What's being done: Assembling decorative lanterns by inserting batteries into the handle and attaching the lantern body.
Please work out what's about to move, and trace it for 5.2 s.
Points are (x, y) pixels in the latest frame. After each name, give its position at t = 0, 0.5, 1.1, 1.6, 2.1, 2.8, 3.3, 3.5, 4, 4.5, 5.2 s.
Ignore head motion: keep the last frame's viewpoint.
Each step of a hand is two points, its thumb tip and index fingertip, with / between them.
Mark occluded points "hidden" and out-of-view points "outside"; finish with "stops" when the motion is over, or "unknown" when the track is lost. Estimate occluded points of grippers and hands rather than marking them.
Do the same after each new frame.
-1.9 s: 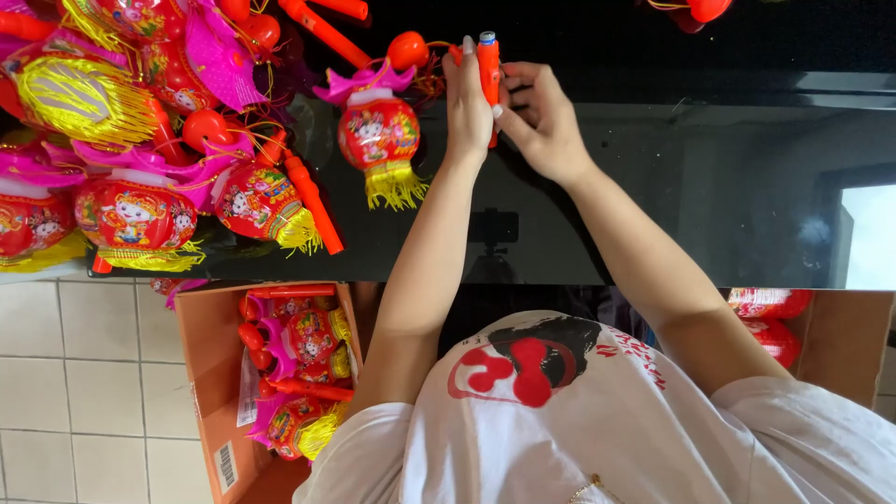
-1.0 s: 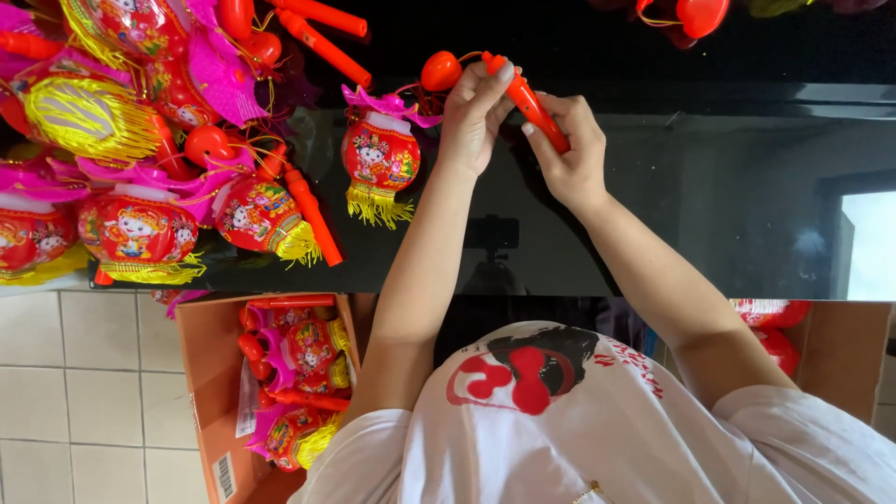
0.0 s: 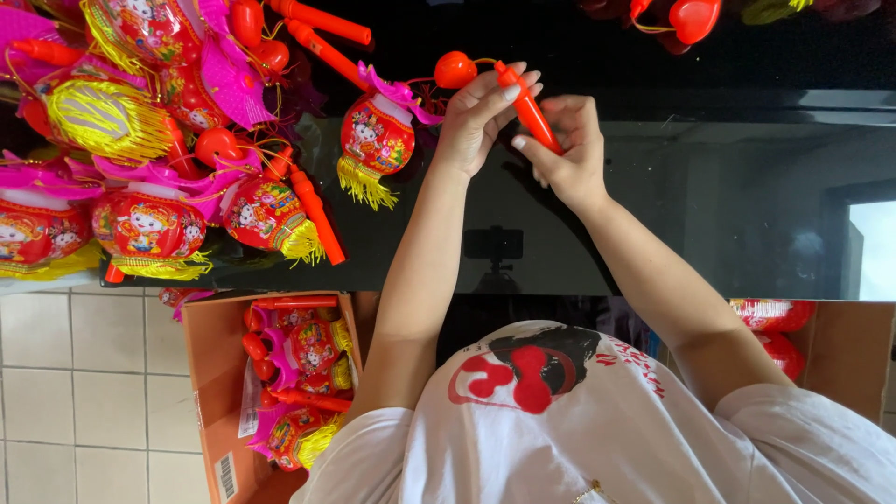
red lantern with pink roof and yellow tassel: (378, 136) (379, 131) (378, 126) (379, 122) (382, 120) (391, 103) (395, 102) (394, 102) (398, 102) (562, 136) (581, 261)
red plastic handle tube: (535, 120) (534, 121) (531, 113) (544, 141) (540, 136) (539, 147) (541, 140) (541, 141) (544, 140) (650, 90) (714, 163)
left hand: (513, 91)/(522, 68) (517, 96)/(523, 70) (521, 97)/(526, 73) (522, 96)/(533, 75) (525, 101)/(529, 80) (528, 108)/(540, 82) (531, 117)/(544, 88) (527, 113)/(544, 86) (531, 112)/(547, 85) (519, 252)/(540, 221) (560, 290)/(565, 207)
right hand: (517, 139)/(548, 111) (518, 136)/(540, 120) (537, 121)/(524, 113) (554, 107)/(514, 138) (553, 106)/(515, 132) (549, 111)/(529, 163) (552, 118)/(524, 150) (546, 123)/(518, 142) (550, 121)/(521, 141) (652, 106)/(641, 93) (742, 171)/(700, 138)

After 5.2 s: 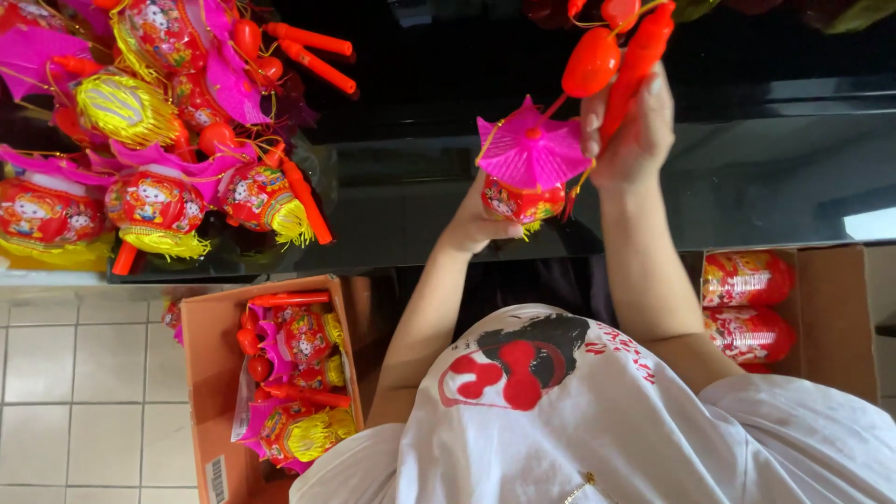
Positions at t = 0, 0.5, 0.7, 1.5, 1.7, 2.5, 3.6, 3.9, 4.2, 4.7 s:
red lantern with pink roof and yellow tassel: (526, 175) (472, 106) (480, 86) (499, 102) (494, 99) (496, 94) (471, 93) (494, 99) (503, 106) (489, 113)
red plastic handle tube: (629, 84) (552, 117) (549, 93) (543, 108) (537, 110) (539, 106) (546, 115) (553, 103) (551, 108) (538, 108)
left hand: (523, 229)/(521, 155) (474, 122)/(474, 95) (479, 107)/(473, 72) (495, 127)/(481, 89) (493, 130)/(467, 91) (492, 130)/(468, 136) (485, 128)/(438, 64) (506, 147)/(438, 67) (484, 152)/(443, 62) (447, 107)/(450, 114)
right hand: (650, 83)/(616, 67) (574, 83)/(532, 76) (569, 61)/(531, 54) (561, 83)/(520, 80) (554, 84)/(507, 79) (557, 89)/(530, 87) (563, 95)/(513, 104) (510, 132)/(531, 69) (506, 145)/(521, 107) (492, 146)/(508, 91)

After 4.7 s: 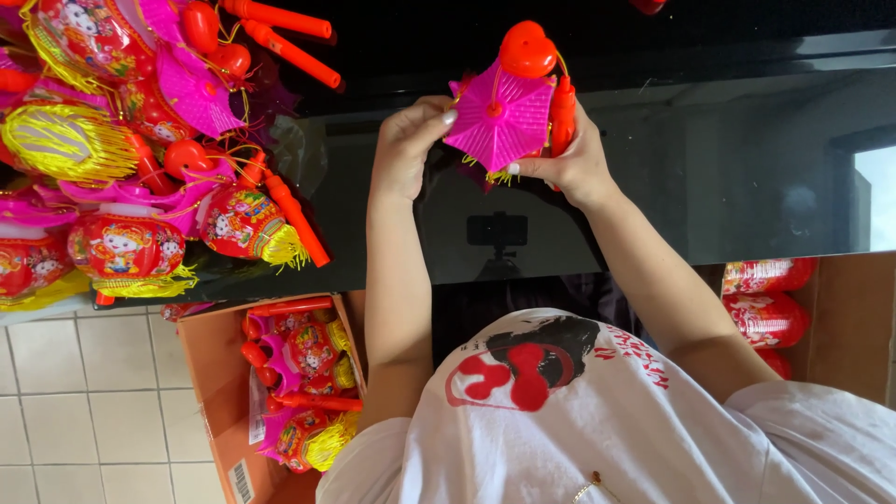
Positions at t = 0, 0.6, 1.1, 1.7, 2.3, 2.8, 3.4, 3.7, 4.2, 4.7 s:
red lantern with pink roof and yellow tassel: (503, 126) (533, 104) (514, 109) (484, 102) (512, 122) (496, 112) (458, 96) (454, 97) (487, 104) (488, 102)
red plastic handle tube: (563, 123) (587, 117) (576, 129) (575, 123) (618, 120) (598, 132) (562, 143) (564, 130) (579, 128) (560, 128)
left hand: (452, 117)/(455, 125) (467, 147)/(449, 78) (519, 167)/(492, 104) (474, 138)/(485, 95) (502, 170)/(502, 112) (483, 158)/(491, 105) (447, 142)/(461, 95) (441, 142)/(454, 95) (488, 158)/(491, 105) (489, 148)/(496, 104)
right hand: (507, 169)/(525, 100) (532, 152)/(554, 102) (546, 139)/(548, 106) (587, 101)/(553, 78) (600, 102)/(602, 105) (583, 119)/(574, 108) (577, 105)/(522, 93) (580, 113)/(543, 125) (550, 153)/(545, 113) (522, 148)/(533, 153)

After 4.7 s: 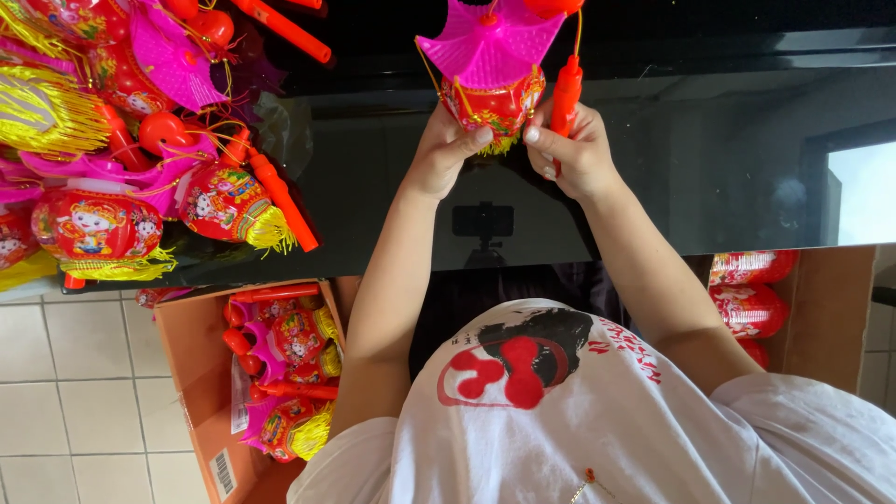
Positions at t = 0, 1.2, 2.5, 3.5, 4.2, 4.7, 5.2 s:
red lantern with pink roof and yellow tassel: (491, 81) (524, 58) (501, 41) (482, 43) (476, 51) (472, 58) (503, 67)
red plastic handle tube: (564, 112) (591, 42) (567, 52) (569, 69) (616, 76) (581, 103) (596, 77)
left hand: (492, 130)/(499, 84) (504, 127)/(509, 141) (486, 116)/(487, 115) (457, 74)/(479, 31) (435, 79)/(479, 38) (460, 108)/(472, 51) (467, 108)/(486, 45)
right hand: (525, 132)/(535, 137) (571, 71)/(542, 42) (515, 63)/(536, 27) (510, 97)/(523, 85) (571, 79)/(581, 44) (515, 120)/(542, 131) (537, 97)/(552, 27)

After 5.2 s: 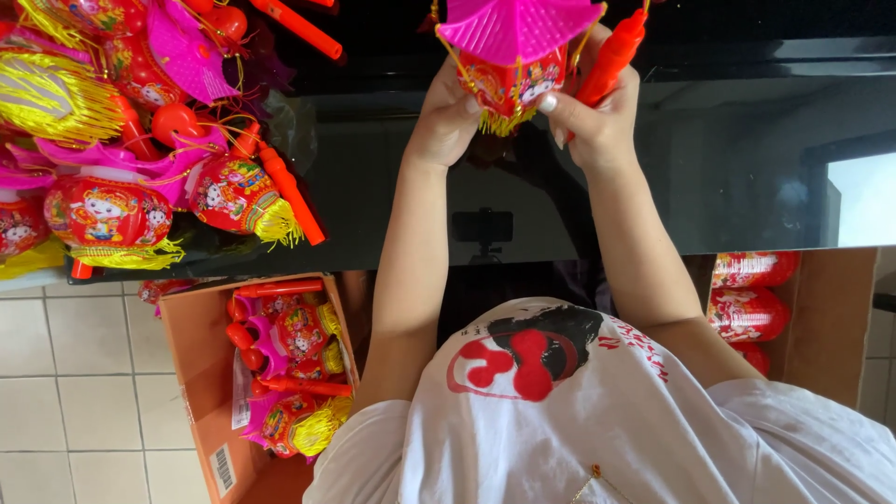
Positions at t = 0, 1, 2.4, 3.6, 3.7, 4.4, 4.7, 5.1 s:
red lantern with pink roof and yellow tassel: (512, 63) (548, 36) (484, 45) (467, 51) (462, 50) (442, 68) (446, 106) (440, 83)
red plastic handle tube: (603, 74) (611, 84) (581, 93) (594, 77) (588, 78) (564, 85) (557, 114) (546, 114)
left hand: (476, 103)/(496, 41) (473, 55)/(460, 40) (454, 62)/(476, 26) (418, 52)/(469, 33) (413, 52)/(469, 32) (385, 70)/(434, 55) (414, 98)/(426, 97) (487, 131)/(467, 108)
right hand: (546, 93)/(562, 25) (557, 78)/(589, 19) (567, 93)/(561, 72) (608, 60)/(565, 53) (597, 61)/(563, 41) (572, 68)/(545, 37) (569, 91)/(535, 72) (556, 88)/(524, 77)

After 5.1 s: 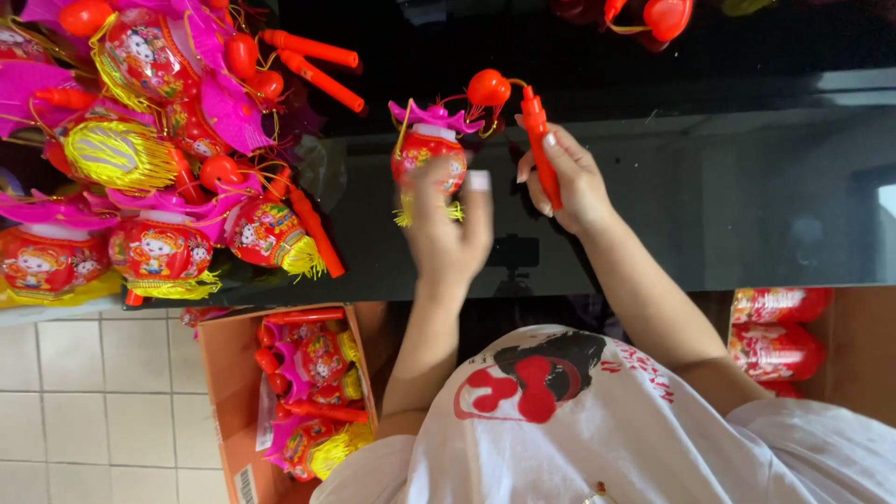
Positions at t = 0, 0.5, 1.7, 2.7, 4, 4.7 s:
red plastic handle tube: (543, 157) (560, 152) (532, 120) (540, 115) (534, 129) (532, 130)
left hand: (482, 176)/(463, 157) (535, 96)/(555, 83) (491, 88)/(501, 72) (491, 92)/(508, 74) (488, 84)/(506, 82) (466, 84)/(501, 74)
right hand: (551, 134)/(522, 124) (556, 126)/(535, 142) (565, 124)/(545, 154) (583, 123)/(569, 169) (547, 145)/(541, 139) (548, 145)/(554, 128)

